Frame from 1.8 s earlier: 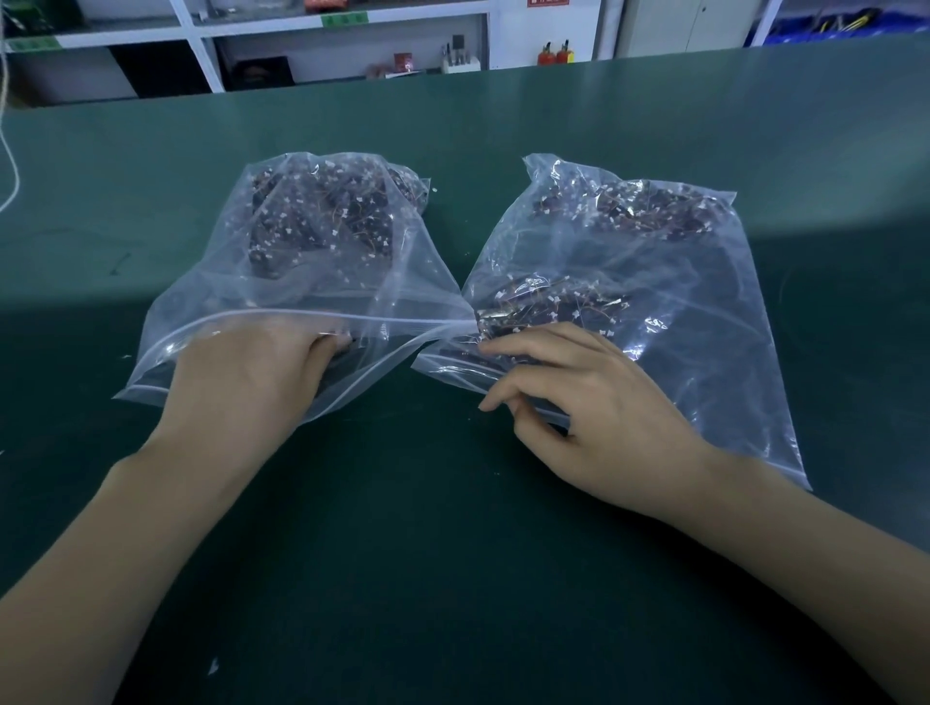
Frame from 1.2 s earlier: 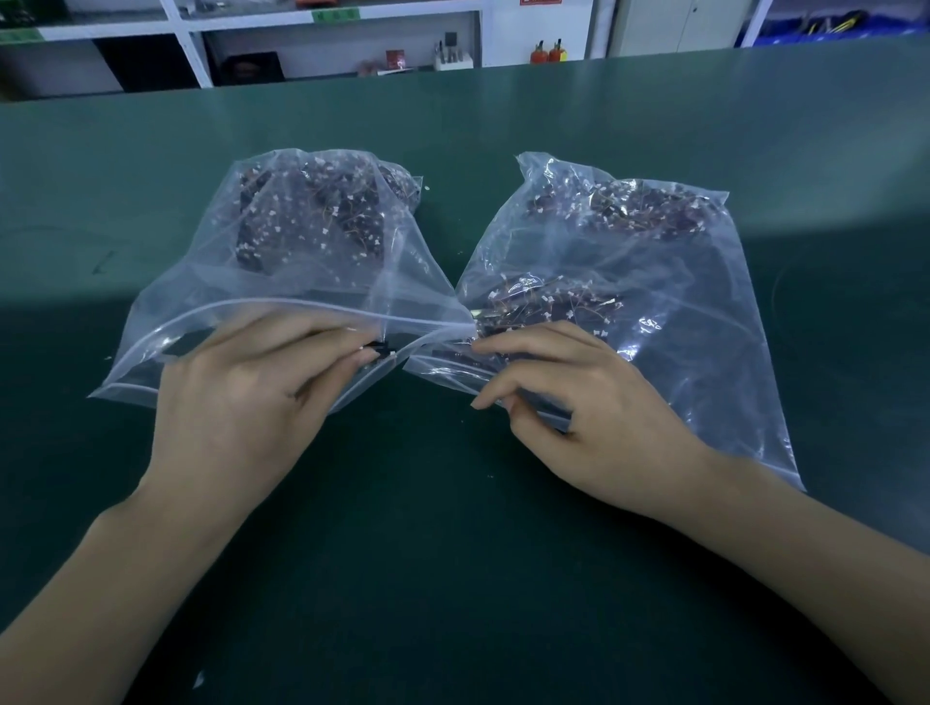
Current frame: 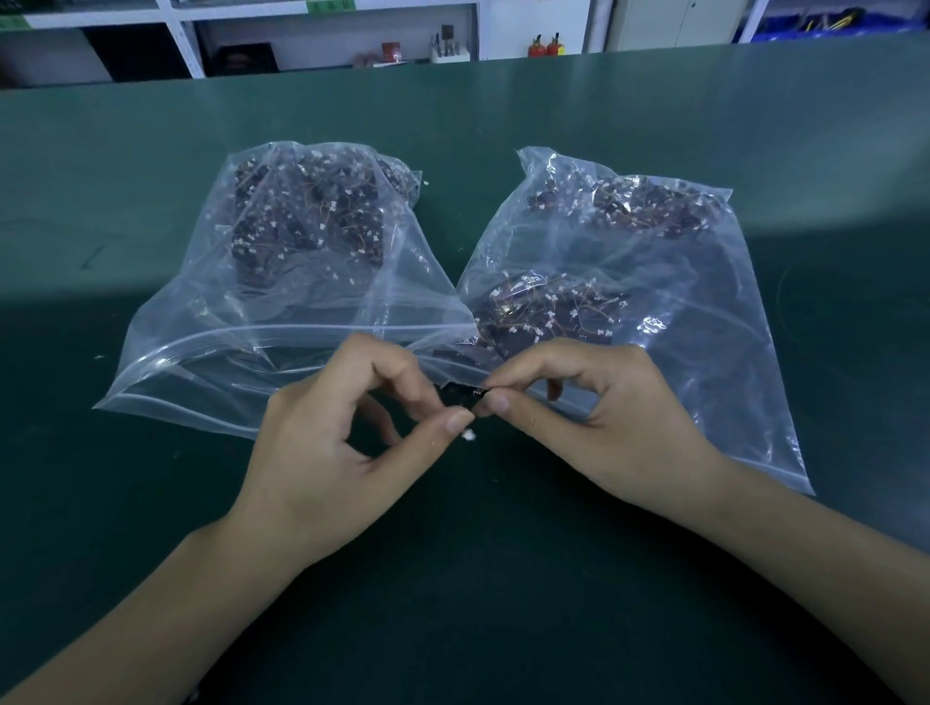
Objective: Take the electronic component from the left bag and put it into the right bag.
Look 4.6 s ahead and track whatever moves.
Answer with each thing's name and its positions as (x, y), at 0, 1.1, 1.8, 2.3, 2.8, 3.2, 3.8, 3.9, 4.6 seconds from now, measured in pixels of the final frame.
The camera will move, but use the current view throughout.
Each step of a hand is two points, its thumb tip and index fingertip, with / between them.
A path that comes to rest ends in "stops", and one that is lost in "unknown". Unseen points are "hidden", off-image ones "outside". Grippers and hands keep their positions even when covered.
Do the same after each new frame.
small black circuit board with wire and white connector: (462, 395) (474, 406) (472, 410) (471, 409) (465, 384) (504, 399) hidden hidden hidden
left hand: (454, 410)/(423, 390) (454, 402)/(435, 406) (452, 400)/(437, 404) (451, 400)/(432, 404) (431, 381)/(432, 379) (465, 391)/(465, 391) (438, 374)/(450, 373) (392, 360)/(399, 376) (386, 393)/(368, 378)
right hand: (498, 397)/(492, 400) (491, 403)/(503, 393) (487, 404)/(500, 398) (491, 401)/(500, 397) (513, 409)/(492, 359) (547, 367)/(530, 351) (530, 408)/(491, 381) (527, 406)/(496, 373) (528, 406)/(498, 406)

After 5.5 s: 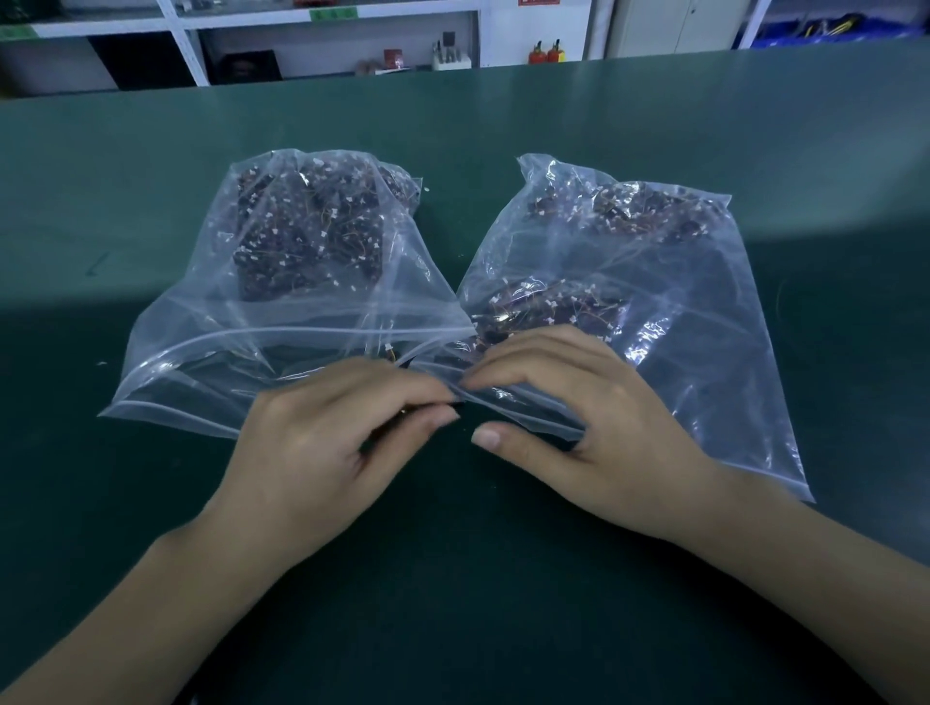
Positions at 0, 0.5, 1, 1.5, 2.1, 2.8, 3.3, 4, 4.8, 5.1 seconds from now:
small black circuit board with wire and white connector: (392, 422) (456, 432) (467, 413) (466, 424) (469, 428) (469, 430) (471, 390) hidden hidden hidden
left hand: (436, 396)/(435, 391) (464, 429)/(442, 434) (437, 406)/(440, 430) (439, 415)/(433, 446) (446, 418)/(439, 446) (445, 424)/(438, 452) (432, 392)/(441, 378) (482, 425)/(508, 388) (350, 353)/(365, 346) (380, 353)/(372, 403)
right hand: (482, 421)/(475, 386) (479, 428)/(478, 426) (493, 398)/(502, 411) (488, 407)/(495, 417) (488, 412)/(498, 421) (493, 419)/(500, 428) (528, 399)/(502, 338) (555, 378)/(500, 381) (533, 416)/(487, 422) (529, 425)/(494, 448)

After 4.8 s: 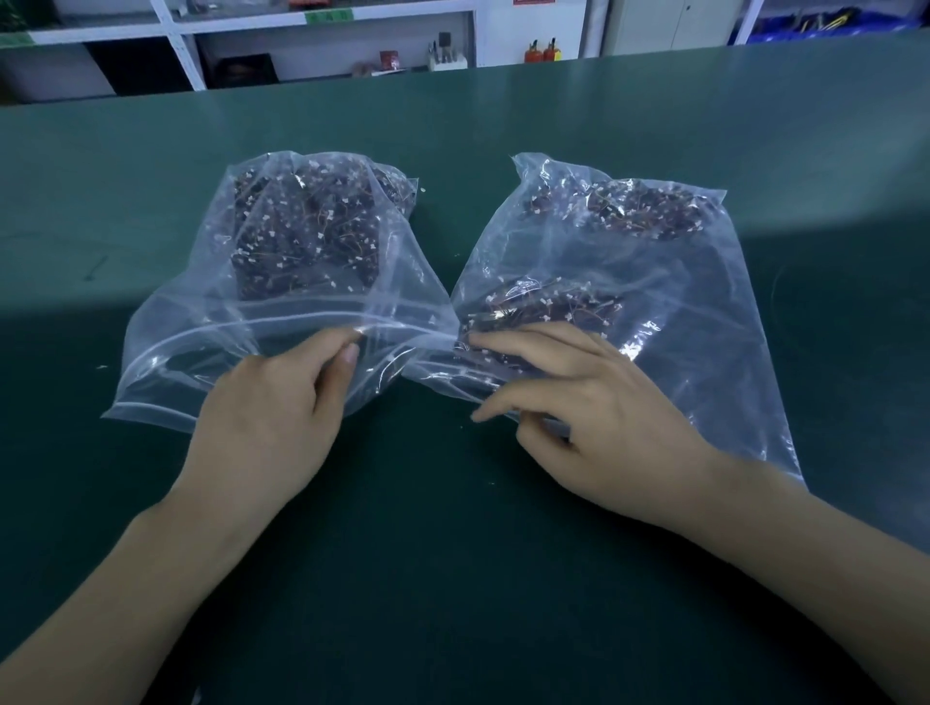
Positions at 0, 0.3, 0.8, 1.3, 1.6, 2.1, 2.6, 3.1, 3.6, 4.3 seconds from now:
small black circuit board with wire and white connector: hidden hidden (392, 393) (466, 404) (477, 435) (470, 406) (467, 416) (468, 418) (467, 420) (488, 399)
left hand: (346, 353)/(362, 345) (376, 352)/(369, 402) (395, 402)/(379, 413) (425, 392)/(430, 395) (465, 425)/(464, 414) (439, 395)/(430, 418) (433, 401)/(428, 432) (438, 408)/(429, 436) (436, 406)/(428, 438) (459, 408)/(462, 398)
right hand: (529, 413)/(484, 419) (525, 422)/(490, 445) (525, 416)/(486, 436) (493, 389)/(486, 407) (481, 415)/(472, 433) (492, 400)/(483, 407) (487, 407)/(481, 414) (487, 412)/(484, 419) (487, 410)/(485, 420) (543, 366)/(522, 360)

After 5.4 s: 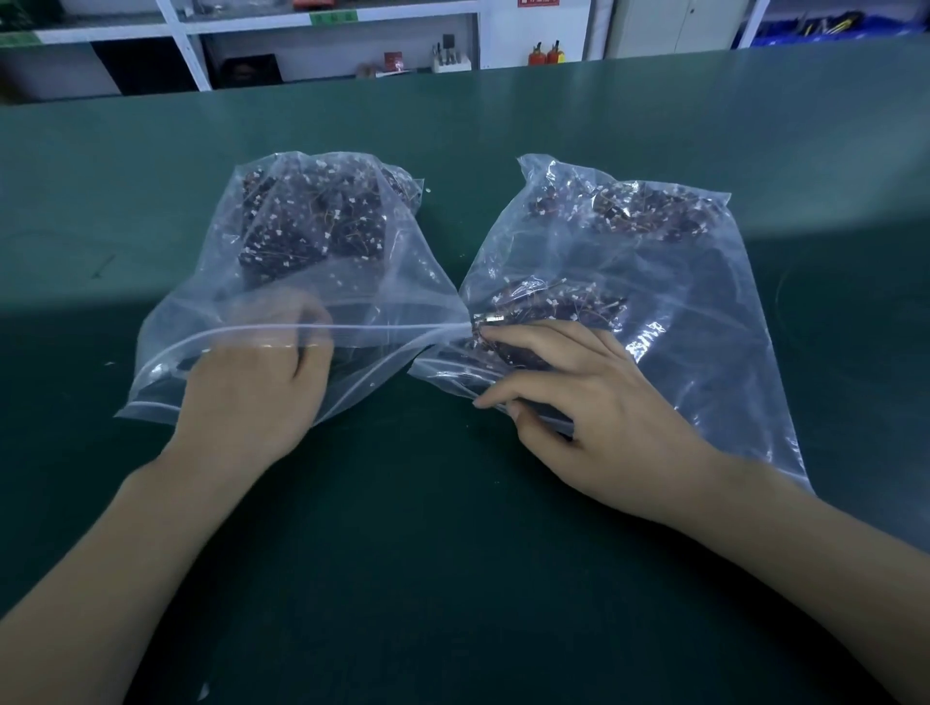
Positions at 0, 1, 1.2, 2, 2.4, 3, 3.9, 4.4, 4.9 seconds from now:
small black circuit board with wire and white connector: hidden hidden hidden (476, 404) (482, 413) (471, 414) (474, 417) (473, 423) (476, 413)
right hand: (519, 407)/(488, 409) (518, 415)/(483, 419) (515, 408)/(483, 406) (493, 404)/(494, 401) (488, 413)/(501, 417) (494, 413)/(498, 421) (497, 416)/(500, 423) (494, 419)/(501, 429) (499, 409)/(499, 414)

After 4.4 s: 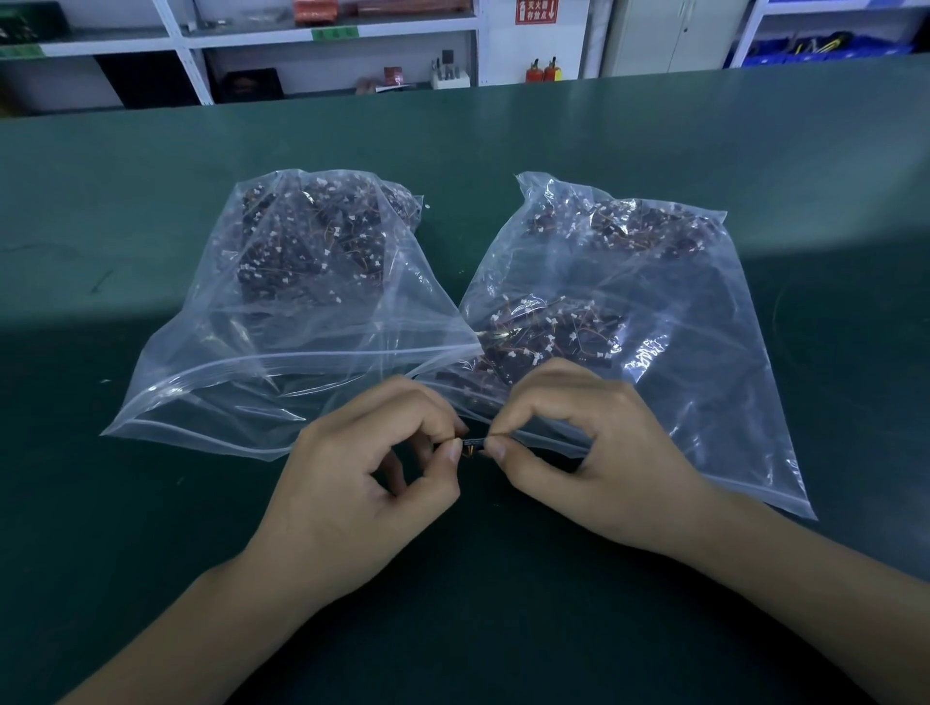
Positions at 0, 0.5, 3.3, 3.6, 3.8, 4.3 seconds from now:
small black circuit board with wire and white connector: hidden hidden hidden (355, 370) (348, 371) (399, 387)
right hand: (494, 441)/(501, 451) (499, 431)/(499, 436) (534, 426)/(481, 377) (531, 425)/(481, 386) (530, 425)/(479, 390) (510, 428)/(487, 421)

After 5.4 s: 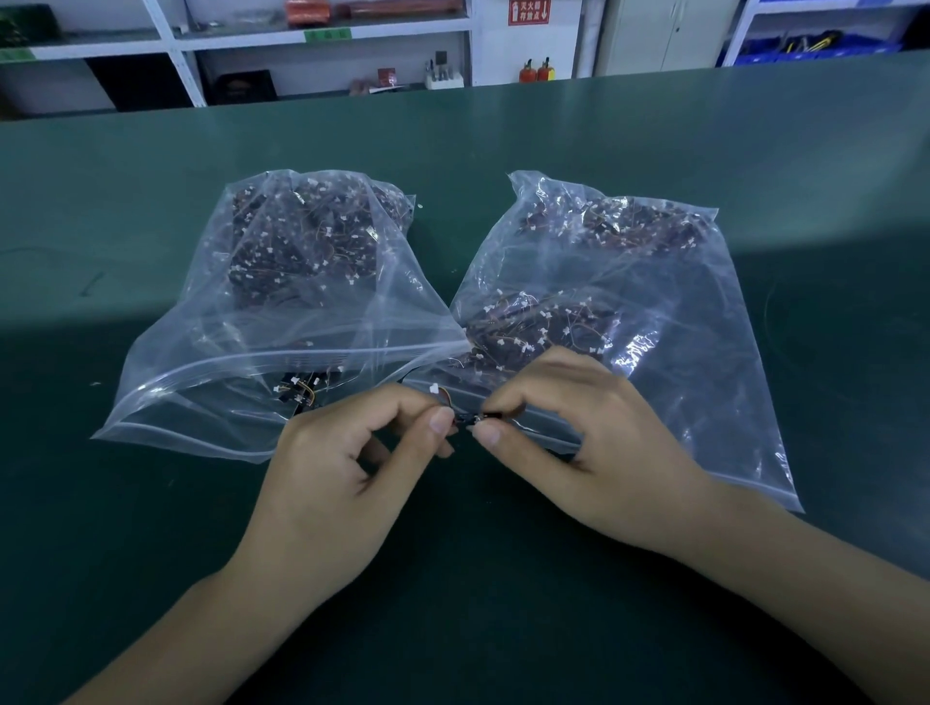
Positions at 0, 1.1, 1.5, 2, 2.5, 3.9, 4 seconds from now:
left hand: (436, 409)/(446, 437) (445, 423)/(450, 440) (444, 430)/(446, 450) (440, 426)/(445, 444) (444, 425)/(449, 412) (464, 429)/(497, 376) (465, 430)/(494, 389)
right hand: (486, 417)/(494, 428) (489, 429)/(486, 441) (489, 432)/(487, 446) (486, 428)/(489, 440) (543, 382)/(512, 363) (518, 403)/(530, 377) (515, 400)/(526, 373)

